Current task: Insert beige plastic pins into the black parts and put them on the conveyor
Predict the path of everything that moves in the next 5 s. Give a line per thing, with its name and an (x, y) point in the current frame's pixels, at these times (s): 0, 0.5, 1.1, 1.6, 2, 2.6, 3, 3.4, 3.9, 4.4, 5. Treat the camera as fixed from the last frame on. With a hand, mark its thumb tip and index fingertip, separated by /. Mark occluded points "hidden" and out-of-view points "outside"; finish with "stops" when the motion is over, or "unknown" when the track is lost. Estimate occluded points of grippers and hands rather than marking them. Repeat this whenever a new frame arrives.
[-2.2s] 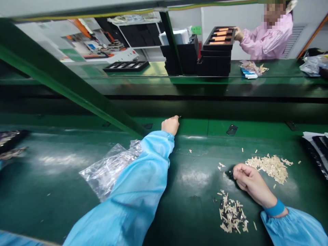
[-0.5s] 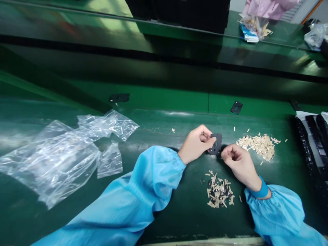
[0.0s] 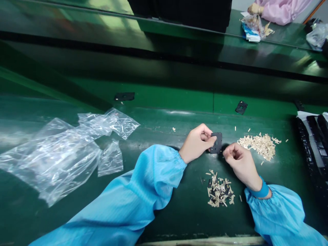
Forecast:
left hand: (218, 139)/(210, 137) (218, 139)/(210, 138) (218, 139)/(210, 137) (218, 139)/(211, 137) (219, 139)/(211, 138) (222, 137)/(211, 138) (221, 137)/(211, 138) (222, 140)/(212, 140) (221, 140)/(209, 139) (222, 143)/(208, 140) (223, 146)/(213, 141)
right hand: (222, 154)/(225, 156) (221, 155)/(224, 158) (222, 154)/(224, 156) (222, 155)/(224, 157) (222, 153)/(225, 156) (224, 151)/(228, 155) (226, 152)/(229, 158) (226, 157)/(230, 162) (229, 153)/(231, 158) (237, 143)/(236, 151) (237, 146)/(237, 152)

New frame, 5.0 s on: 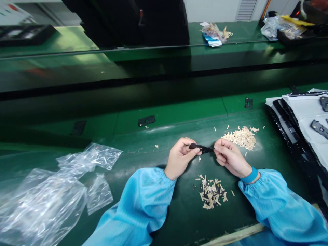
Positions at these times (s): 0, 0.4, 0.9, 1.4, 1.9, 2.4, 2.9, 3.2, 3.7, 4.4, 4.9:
left hand: (201, 150)/(193, 147) (200, 149)/(190, 150) (200, 149)/(191, 150) (199, 148)/(190, 150) (199, 149)/(189, 150) (200, 149)/(190, 150) (199, 148)/(192, 148) (202, 150)/(194, 152) (202, 150)/(195, 151) (204, 147)/(202, 152) (199, 144)/(199, 149)
right hand: (214, 146)/(218, 151) (213, 147)/(218, 152) (214, 147)/(219, 152) (213, 147)/(218, 152) (212, 147)/(218, 153) (212, 147)/(216, 153) (212, 149)/(216, 154) (212, 157)/(211, 148) (212, 156)/(212, 150) (213, 151)/(211, 143) (212, 155)/(210, 148)

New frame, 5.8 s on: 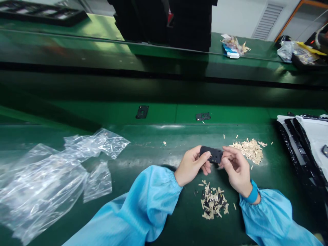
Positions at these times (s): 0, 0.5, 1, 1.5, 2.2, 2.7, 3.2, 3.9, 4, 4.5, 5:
black plastic part: (212, 154) (212, 159) (204, 167) (219, 114) stops
left hand: (213, 152)/(209, 157) (216, 157)/(208, 163) (214, 151)/(210, 159) (200, 138)/(207, 143) (201, 139)/(207, 143) (203, 140)/(209, 145) (206, 143)/(211, 147) (215, 155)/(210, 157) (216, 157)/(210, 159) (214, 157)/(211, 159) (211, 159)/(213, 162)
right hand: (223, 158)/(222, 149) (219, 155)/(224, 161) (218, 161)/(221, 165) (198, 191)/(196, 193) (202, 180)/(202, 185) (202, 188)/(200, 190) (205, 176)/(205, 181) (215, 155)/(214, 156) (214, 157)/(214, 158) (214, 159)/(216, 162) (213, 158)/(216, 161)

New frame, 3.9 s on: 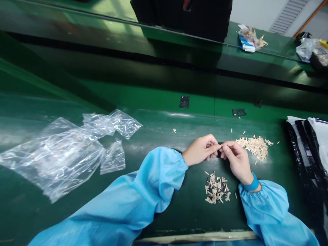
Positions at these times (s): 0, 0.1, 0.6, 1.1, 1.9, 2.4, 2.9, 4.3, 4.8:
left hand: (223, 147)/(217, 148) (223, 149)/(217, 150) (221, 148)/(217, 151) (218, 150)/(219, 153) (217, 154)/(218, 156) (215, 144)/(215, 149) (219, 149)/(219, 151) (216, 158)/(215, 155) (218, 166)/(214, 159)
right hand: (223, 147)/(221, 148) (221, 148)/(221, 150) (220, 150)/(222, 154) (220, 150)/(222, 153) (220, 152)/(222, 156) (223, 150)/(225, 152) (222, 151)/(223, 154) (222, 152)/(221, 155) (219, 166)/(222, 169)

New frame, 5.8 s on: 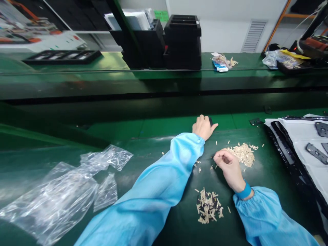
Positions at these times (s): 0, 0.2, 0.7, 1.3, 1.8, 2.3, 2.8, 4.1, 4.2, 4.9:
black plastic part: (210, 121) (208, 126) (203, 141) (199, 157) (199, 159) (200, 158) (199, 159) (198, 154) (199, 154) (201, 158)
left hand: (216, 125)/(208, 122) (213, 124)/(209, 120) (203, 137)/(201, 138) (202, 156)/(197, 156) (201, 158)/(197, 158) (202, 158)/(198, 157) (202, 157)/(197, 157) (201, 153)/(198, 143) (202, 154)/(199, 146) (203, 157)/(200, 149)
right hand: (214, 157)/(214, 160) (214, 158)/(214, 160) (212, 160)/(214, 161) (210, 169)/(211, 170) (211, 170)/(211, 172) (208, 168)/(210, 171) (208, 168)/(210, 169) (209, 159)/(213, 163) (209, 159)/(212, 163) (208, 162)/(212, 166)

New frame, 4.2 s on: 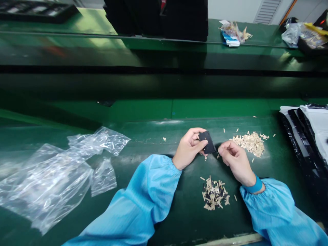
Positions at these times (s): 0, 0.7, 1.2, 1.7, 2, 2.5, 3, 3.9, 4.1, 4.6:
black plastic part: (207, 142) (209, 146) (212, 149) (211, 149) (210, 146) (210, 145) (211, 147) (210, 148) (210, 148) (211, 145)
left hand: (210, 142)/(205, 132) (212, 145)/(207, 135) (214, 149)/(211, 139) (213, 148)/(212, 137) (214, 146)/(206, 141) (210, 143)/(208, 135) (212, 145)/(209, 138) (210, 143)/(207, 138) stops
right hand: (218, 148)/(220, 152) (217, 150)/(220, 155) (216, 152)/(220, 156) (218, 152)/(220, 158) (224, 144)/(221, 152) (225, 148)/(226, 146) (225, 148)/(226, 150) (223, 152)/(222, 155) (223, 151)/(222, 155) (221, 155)/(220, 150)

